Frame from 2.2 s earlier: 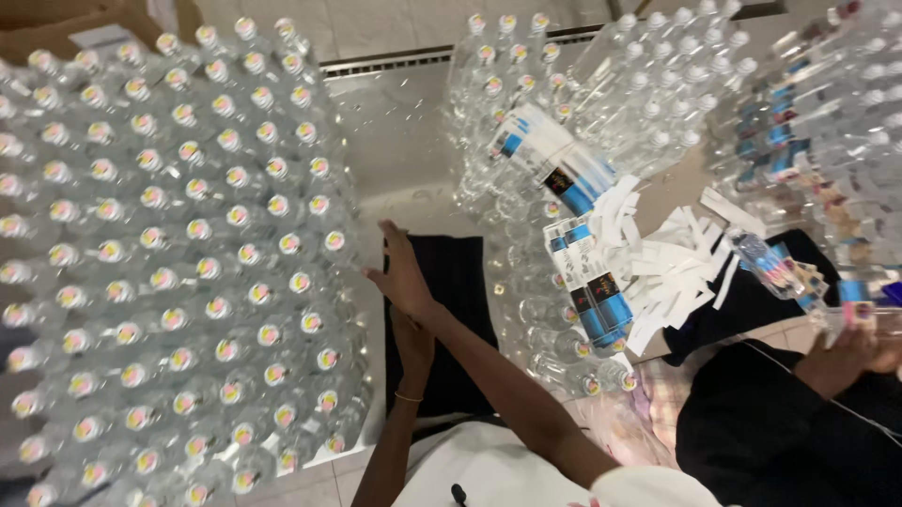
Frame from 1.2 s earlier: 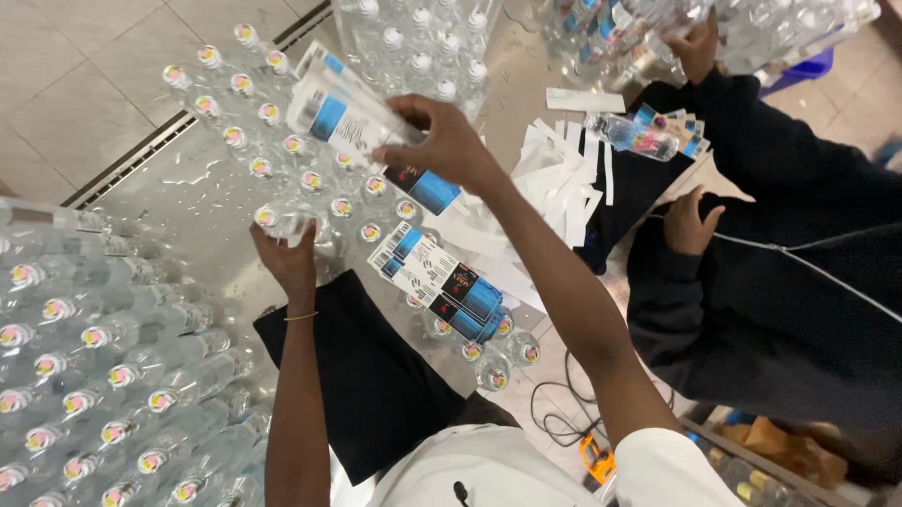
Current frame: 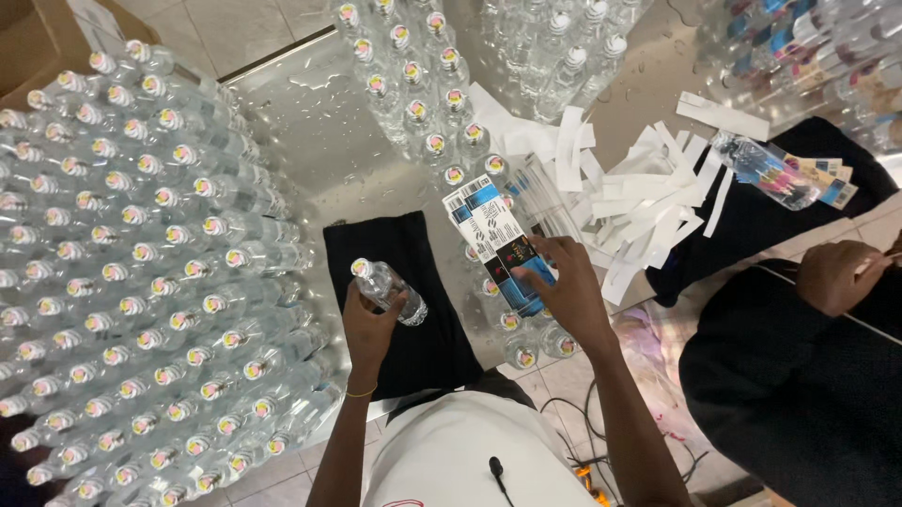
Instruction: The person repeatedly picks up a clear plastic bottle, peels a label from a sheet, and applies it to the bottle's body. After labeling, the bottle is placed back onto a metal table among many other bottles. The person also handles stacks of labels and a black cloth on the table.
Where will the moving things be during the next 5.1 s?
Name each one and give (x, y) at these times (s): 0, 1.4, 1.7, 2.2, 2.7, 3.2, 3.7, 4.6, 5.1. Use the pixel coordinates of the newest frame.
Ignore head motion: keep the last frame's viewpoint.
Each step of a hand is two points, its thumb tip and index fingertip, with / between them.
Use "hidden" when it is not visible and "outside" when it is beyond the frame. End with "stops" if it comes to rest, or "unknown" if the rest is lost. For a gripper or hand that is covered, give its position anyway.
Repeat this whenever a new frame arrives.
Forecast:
clear plastic bottle: (389, 292) (397, 353) stops
single blue, black and white label: hidden (415, 354) (376, 396) (359, 441) (389, 397) (347, 424) (355, 434) (363, 446) (375, 439)
left hand: (409, 293)/(370, 271) (364, 348)/(357, 320) (345, 376)/(337, 368) (320, 410)/(331, 395) (308, 423)/(306, 411) (328, 431)/(329, 413) (328, 421)/(323, 404) (352, 424)/(343, 412) (356, 422)/(345, 410)
right hand: (517, 269)/(530, 238) (451, 378)/(422, 371) (397, 415)/(397, 388) (363, 422)/(377, 374) (433, 401)/(500, 360) (337, 450)/(328, 431) (336, 460)/(339, 446) (356, 447)/(342, 439) (369, 419)/(365, 411)

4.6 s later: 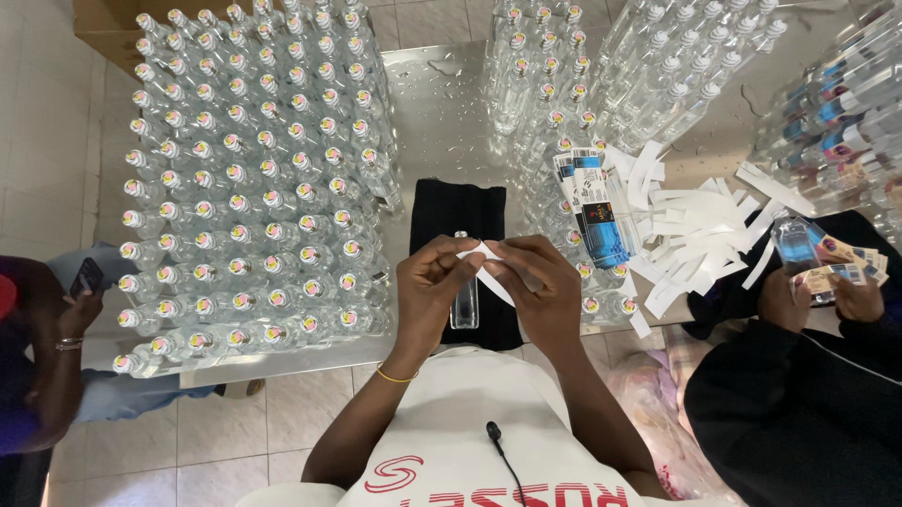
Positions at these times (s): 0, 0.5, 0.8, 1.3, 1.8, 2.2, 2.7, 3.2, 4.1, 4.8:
single blue, black and white label: (489, 270) (498, 271) (490, 293) (516, 226) (473, 248) (468, 254) (460, 232) (506, 270) (612, 269) (705, 307)
left hand: (478, 259)/(475, 246) (487, 253)/(482, 240) (489, 249)/(493, 227) (450, 240)/(445, 230) (457, 260)/(455, 245) (461, 257)/(457, 242) (432, 228)/(413, 205) (487, 252)/(490, 241) (577, 209)/(596, 220) (636, 240)/(635, 260)
right hand: (490, 262)/(489, 243) (499, 252)/(500, 242) (488, 259)/(497, 227) (560, 234)/(610, 221) (455, 263)/(466, 232) (473, 263)/(474, 244) (537, 274)/(543, 264) (535, 261)/(535, 254) (664, 310)/(670, 302) (718, 337)/(709, 327)

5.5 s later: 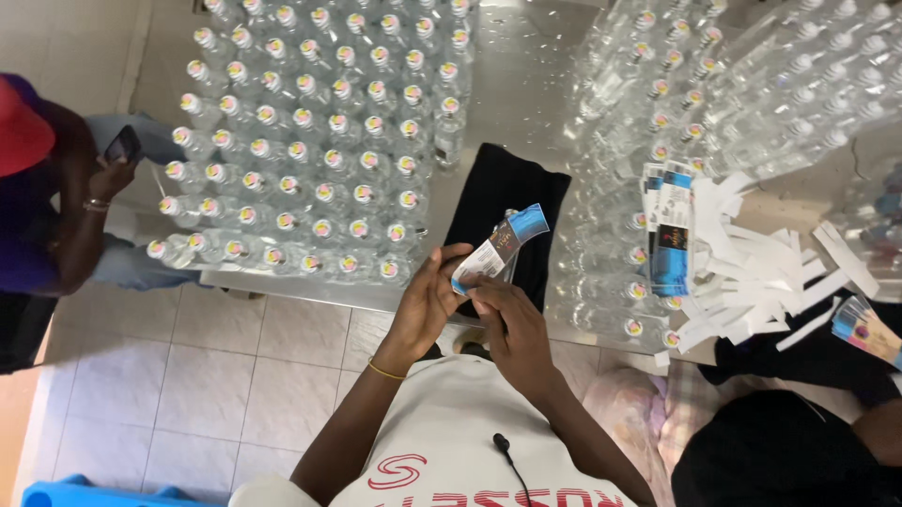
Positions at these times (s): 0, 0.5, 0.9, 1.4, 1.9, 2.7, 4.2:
clear plastic bottle: (505, 251) (505, 251) (505, 251) (505, 251) (505, 251) (505, 251) (488, 274)
single blue, black and white label: (499, 249) (438, 270) (473, 259) (504, 283) (501, 287) (497, 286) (516, 301)
left hand: (437, 252)/(468, 245) (418, 262)/(422, 265) (449, 264)/(448, 285) (484, 281)/(481, 289) (480, 282)/(480, 291) (479, 283)/(478, 285) (506, 281)/(476, 252)
right hand: (480, 303)/(469, 289) (501, 306)/(488, 298) (522, 320)/(494, 292) (517, 287)/(513, 300) (513, 288)/(507, 300) (511, 287)/(508, 297) (511, 325)/(531, 282)

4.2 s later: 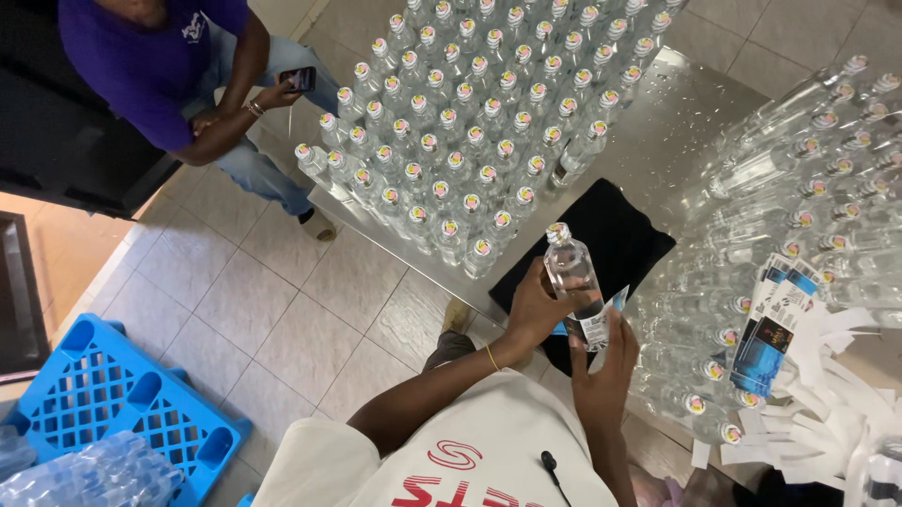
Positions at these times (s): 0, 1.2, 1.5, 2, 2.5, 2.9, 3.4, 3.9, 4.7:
clear plastic bottle: (575, 286) (658, 296) (640, 321) (627, 323) (574, 187) (564, 184) stops
stack of blue, black and white labels: (772, 327) (772, 327) (772, 327) (772, 327) (772, 327) (772, 327) (772, 327) (772, 327) (835, 287)
single blue, black and white label: (592, 321) (617, 312) (605, 335) (611, 333) hidden hidden hidden hidden hidden
folded black cloth: (589, 268) (589, 268) (589, 268) (589, 268) (589, 268) (595, 274) (616, 282) stops
left hand: (596, 296)/(572, 262) (594, 341)/(596, 281) (606, 361)/(612, 303) (615, 348)/(610, 305) (568, 317)/(563, 281) (578, 338)/(578, 288) (571, 350)/(592, 317) (602, 303)/(606, 306) (680, 277)/(682, 283)
right hand: (576, 342)/(612, 312) (578, 314)/(632, 290) (581, 337)/(641, 292) (603, 326)/(641, 313) (554, 189)/(587, 179) (581, 242)/(614, 228) (603, 249)/(630, 233) (711, 323)/(733, 316) (804, 311)/(859, 307)

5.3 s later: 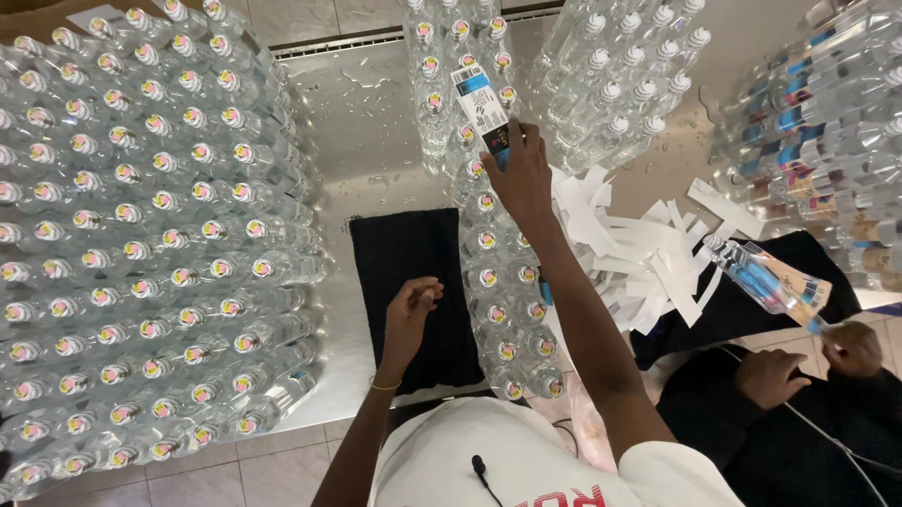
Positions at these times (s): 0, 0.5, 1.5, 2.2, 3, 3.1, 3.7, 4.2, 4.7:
clear plastic bottle: (434, 135) (433, 129) (419, 342) (411, 326) stops
stack of blue, black and white labels: (488, 118) (496, 128) (493, 141) stops
single blue, black and white label: hidden hidden (406, 322) (325, 419) (305, 457) (310, 458) (378, 389) (322, 431) (300, 447)
left hand: (431, 291)/(437, 281) (446, 137)/(424, 94) (416, 309)/(397, 288) (288, 409)/(294, 407) (290, 450)/(300, 441) (295, 448)/(302, 442) (351, 445)/(336, 388) (295, 420)/(309, 408) (291, 435)/(290, 419)
right hand: (483, 155)/(512, 120) (507, 130)/(517, 126) (443, 370)/(430, 341) (322, 453)/(329, 426) (286, 471)/(275, 452) (294, 469)/(283, 452) (427, 355)/(424, 344) (341, 438)/(329, 431) (294, 455)/(280, 440)

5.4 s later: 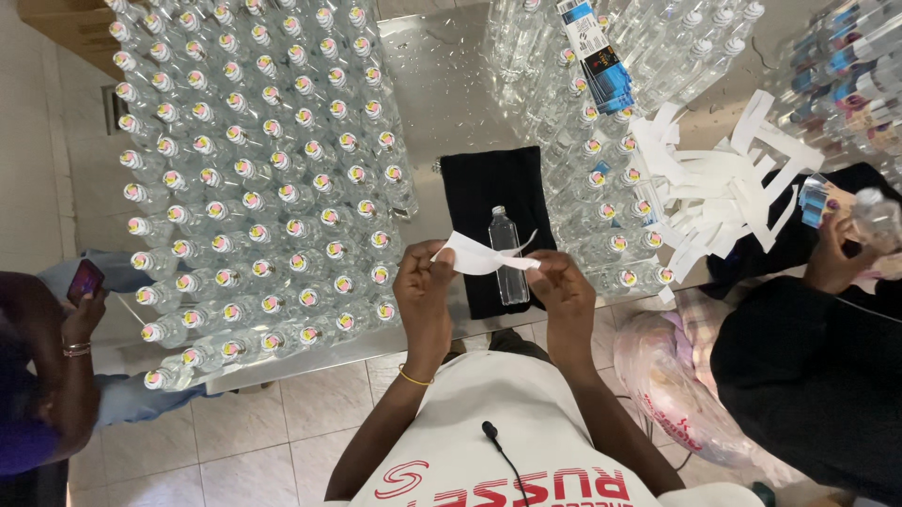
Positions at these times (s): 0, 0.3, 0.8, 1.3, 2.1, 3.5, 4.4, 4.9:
single blue, black and white label: (481, 255) (493, 280) (529, 244) (580, 241) (836, 242) (510, 282) stops
left hand: (447, 251)/(446, 247) (485, 257)/(486, 244) (502, 273)/(511, 249) (561, 238)/(572, 232) (773, 150)/(738, 118) (496, 280)/(488, 286) stops
right hand: (531, 268)/(533, 268) (529, 272)/(528, 250) (556, 243)/(552, 245) (576, 255)/(577, 245) (867, 265)/(860, 259) (527, 274)/(531, 284) (518, 277)/(523, 287) (504, 286)/(522, 279)

